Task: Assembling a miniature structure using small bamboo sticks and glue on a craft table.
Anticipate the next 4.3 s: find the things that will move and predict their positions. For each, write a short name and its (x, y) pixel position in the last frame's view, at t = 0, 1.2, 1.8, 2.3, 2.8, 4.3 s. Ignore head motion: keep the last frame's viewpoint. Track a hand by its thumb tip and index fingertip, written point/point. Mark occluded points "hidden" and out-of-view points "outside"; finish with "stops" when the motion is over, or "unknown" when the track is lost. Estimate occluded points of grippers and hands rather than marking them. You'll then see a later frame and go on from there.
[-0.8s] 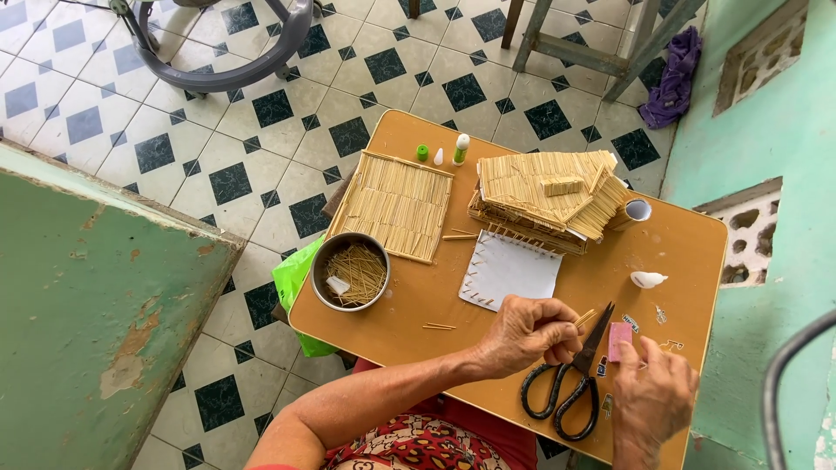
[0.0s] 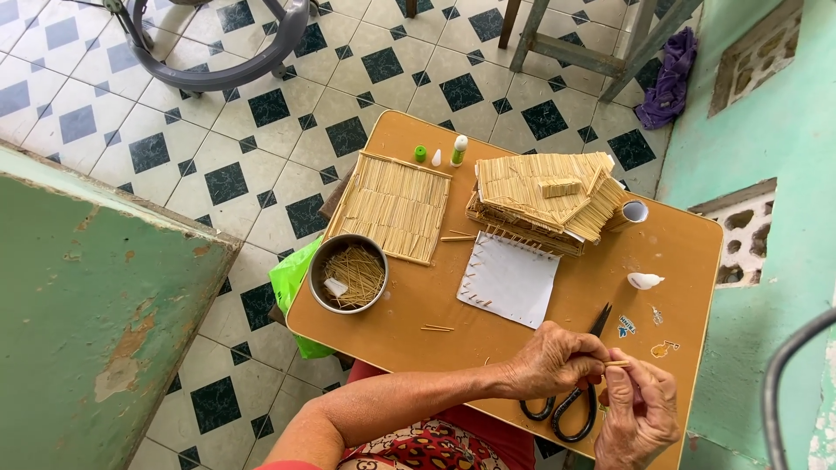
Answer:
small bundle of bamboo sticks: (614, 364) (609, 352) (623, 375) (599, 357) (617, 371) (603, 294)
small pink block: hidden (626, 371) (678, 364) (671, 378) (609, 374) hidden
left hand: (606, 366)/(609, 368) (592, 359)/(591, 370) (597, 368)/(592, 380) (576, 354)/(572, 366) (592, 372)/(587, 381) (581, 302)/(585, 311)
right hand: (616, 364)/(622, 355) (623, 374)/(637, 370) (672, 356)/(682, 366) (662, 381)/(674, 385) (632, 386)/(638, 374) (616, 301)/(617, 289)

